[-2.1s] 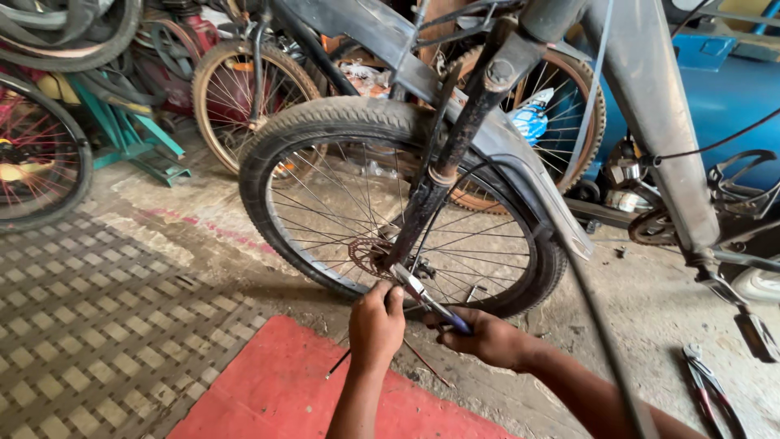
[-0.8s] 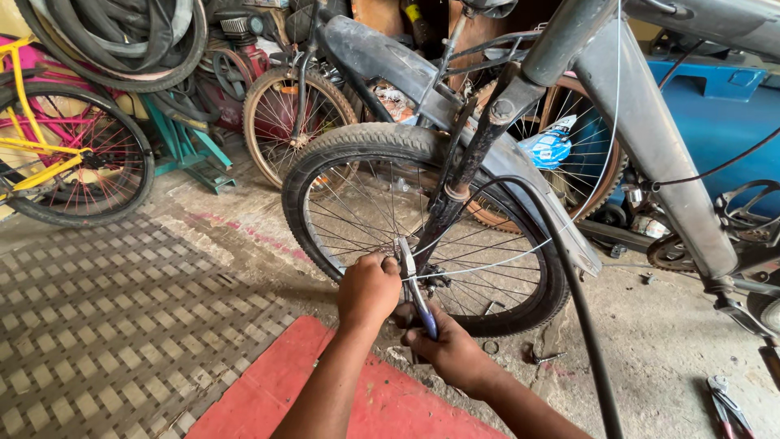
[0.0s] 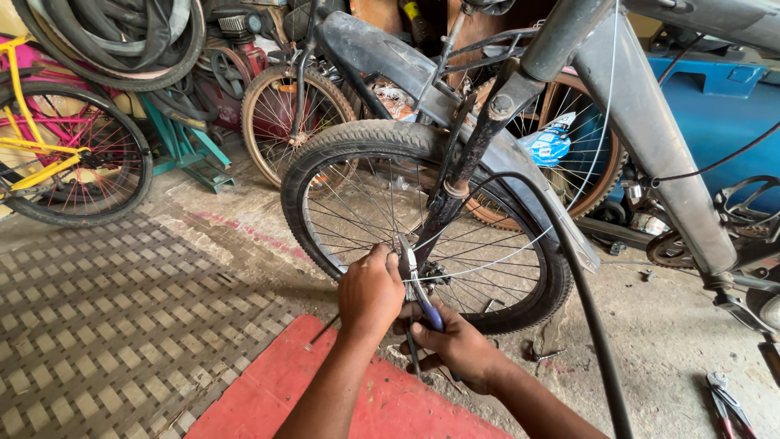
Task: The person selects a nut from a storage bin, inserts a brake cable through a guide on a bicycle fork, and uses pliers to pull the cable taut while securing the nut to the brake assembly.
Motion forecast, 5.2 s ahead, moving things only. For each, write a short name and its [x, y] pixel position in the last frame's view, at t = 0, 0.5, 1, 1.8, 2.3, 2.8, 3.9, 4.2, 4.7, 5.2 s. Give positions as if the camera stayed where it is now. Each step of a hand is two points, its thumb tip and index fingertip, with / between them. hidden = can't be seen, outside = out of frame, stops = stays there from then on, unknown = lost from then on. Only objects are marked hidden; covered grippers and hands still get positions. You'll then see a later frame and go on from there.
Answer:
blue-handled pliers: [418, 288] [415, 284] [412, 293] [414, 285] [433, 314] [507, 379] hidden hidden hidden hidden
long black cable housing: [584, 299] [584, 299] [584, 299] [584, 299] [584, 299] [584, 299] [365, 193] outside [350, 408] [406, 437]
silver inner brake cable: [583, 189] [584, 185] [574, 185] [586, 178] [513, 137] [513, 137] [665, 243] [609, 140] [607, 312] [632, 136]
short black cable housing piece: [328, 327] [329, 333] [305, 339] [341, 286] [365, 250] hidden [352, 379] stops
left hand: [391, 255]/[388, 261] [390, 254]/[388, 258] [390, 267]/[387, 270] [393, 262]/[389, 262] [337, 222]/[346, 219] [431, 272]/[413, 221] [6, 217]/[24, 189] [309, 229]/[329, 222] [378, 245]/[386, 244] [361, 243]/[378, 231]
right hand: [411, 328]/[401, 318] [410, 326]/[410, 318] [407, 327]/[410, 330] [410, 318]/[411, 328] [411, 339]/[424, 332] [518, 402]/[525, 381] [508, 233]/[479, 253] [569, 121]/[530, 130] [396, 265]/[383, 246] [592, 147]/[567, 144]

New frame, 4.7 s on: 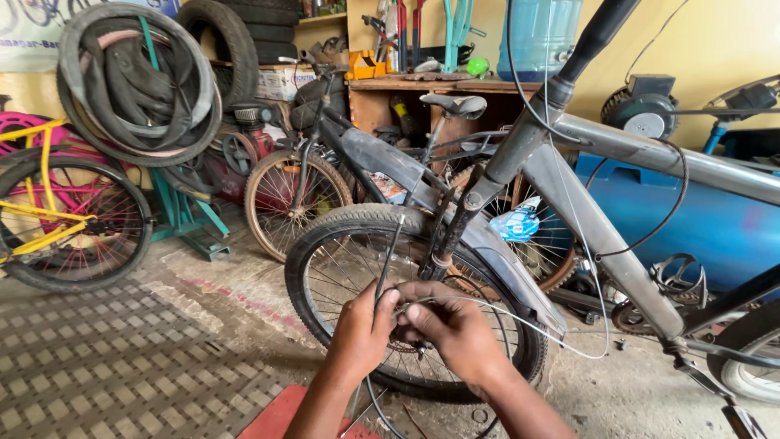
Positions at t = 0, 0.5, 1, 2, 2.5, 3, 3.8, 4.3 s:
long black cable housing: [380, 415] outside outside outside [421, 437] [420, 171] [414, 340] [400, 350]
silver inner brake cable: [579, 352] [582, 213] [580, 250] [638, 248] [611, 250] [655, 176] [532, 85] [531, 88]
left hand: [393, 293]/[398, 294] [379, 292]/[392, 283] [395, 315]/[397, 316] [406, 318]/[401, 308] [407, 290]/[412, 285] [397, 188]/[397, 171] [430, 128]/[424, 121] [471, 118]/[458, 127]
right hand: [410, 307]/[399, 293] [546, 221]/[530, 219] [479, 257]/[465, 256] [530, 237]/[522, 230] [513, 228]/[492, 235] [522, 85]/[473, 105] [672, 16]/[624, 43] [645, 14]/[598, 35]

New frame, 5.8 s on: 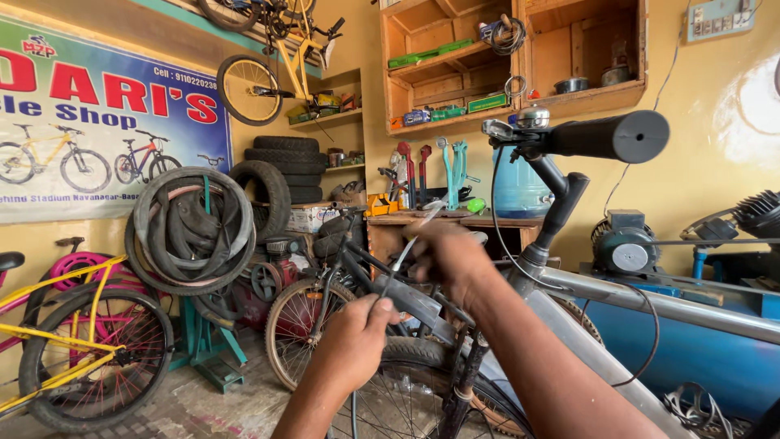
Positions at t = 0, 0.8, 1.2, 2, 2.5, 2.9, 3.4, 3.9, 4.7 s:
long black cable housing: [355, 409] [367, 331] [381, 333] [503, 292] [658, 325] [729, 341] [774, 354] [767, 361] [754, 390]
silver inner brake cable: [420, 226] [444, 155] [463, 162] [480, 110] [548, 120] [616, 70] [671, 151] [673, 124] [692, 173]
grey bicycle: [573, 348] [573, 348] [573, 348] [577, 359] [602, 365] stops
left hand: [388, 297]/[394, 313] [405, 209]/[402, 197] [414, 203]/[416, 203] [490, 184]/[491, 193] [603, 189]/[596, 205] [610, 115]/[601, 91] [640, 133]/[667, 131] [594, 113]/[637, 109] [669, 162]/[683, 161]
right hand: [409, 236]/[407, 247] [471, 204]/[466, 198] [437, 170]/[429, 193] [769, 187]/[750, 172] outside [735, 187]/[722, 150] [744, 202]/[745, 179] [777, 200]/[767, 171] [737, 201]/[724, 188]

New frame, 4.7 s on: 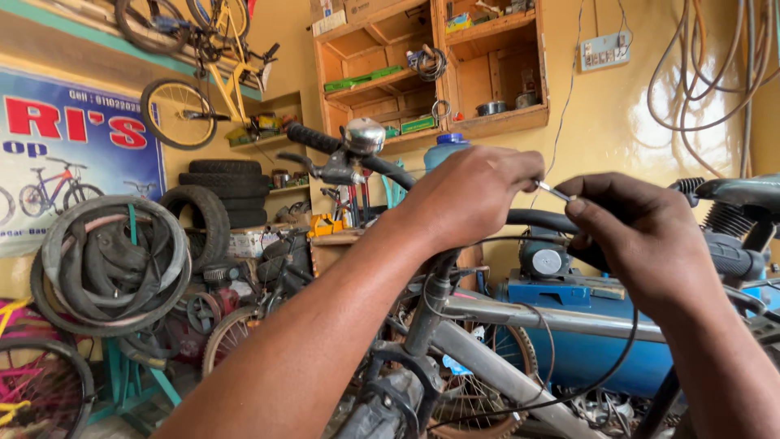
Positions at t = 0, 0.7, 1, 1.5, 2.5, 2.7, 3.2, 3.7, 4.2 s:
long black cable housing: [615, 366] [597, 340] [585, 325] [457, 259] [462, 262] [484, 286] [548, 299] stops
silver inner brake cable: [537, 183] [457, 179] [426, 177] [375, 173] [378, 168] [379, 166] hidden hidden hidden
grey bicycle: [494, 372] [494, 372] [469, 355] [460, 334] [463, 339] [468, 347] [497, 380] [493, 385] [474, 355]
left hand: [518, 174]/[531, 173] [430, 176]/[436, 169] [334, 173]/[343, 135] [318, 172]/[327, 150] [332, 170]/[334, 152] [332, 176]/[326, 142] [315, 427]/[326, 409] outside [318, 406]/[308, 387]
right hand: [575, 205]/[568, 194] [493, 189]/[486, 174] [466, 194]/[460, 186] [423, 185]/[420, 175] [402, 179]/[396, 167] [398, 181]/[399, 156] [441, 425]/[462, 434] outside outside/[415, 435]

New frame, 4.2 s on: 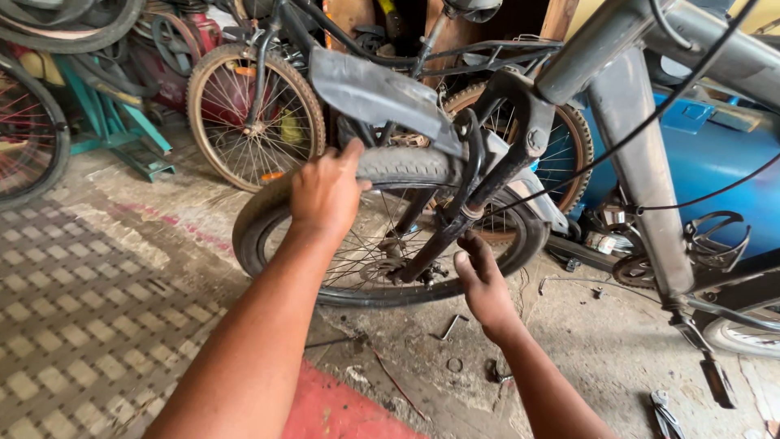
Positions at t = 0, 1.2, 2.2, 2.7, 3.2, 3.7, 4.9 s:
long black cable housing: [652, 118] [499, 125] [501, 150] [496, 161] [500, 178] [478, 192] [672, 50]
silver inner brake cable: hidden hidden hidden [515, 327] [467, 322] [463, 241] hidden
grey bicycle: [634, 140] [597, 182] stops
left hand: [366, 179]/[354, 154] [419, 205]/[404, 188] [431, 265]/[432, 246] [458, 270]/[464, 263] [446, 233]/[445, 229] [442, 239]/[441, 218] [317, 344]/[317, 337]
right hand: [460, 256]/[469, 235] [439, 238]/[440, 238] [451, 249]/[452, 245] [472, 275]/[469, 280] [458, 303]/[455, 305] [475, 250]/[472, 250] [468, 430]/[466, 416]

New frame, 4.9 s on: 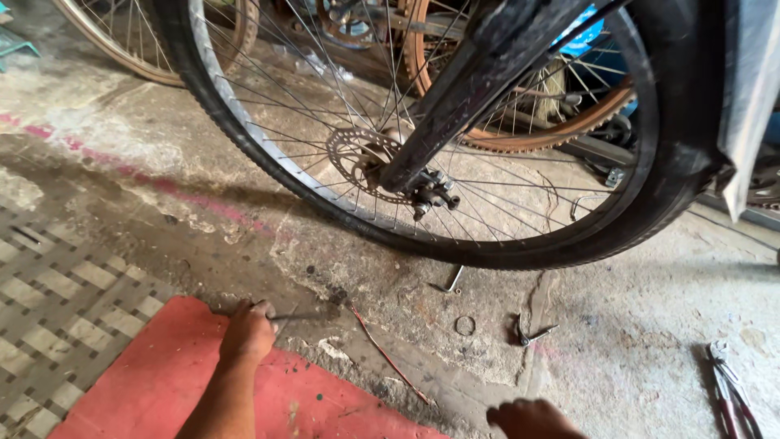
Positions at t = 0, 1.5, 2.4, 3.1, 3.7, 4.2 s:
left hand: [272, 326]/[271, 314] [616, 149]/[614, 98] unknown
right hand: [496, 438]/[489, 415] outside/[513, 406] unknown

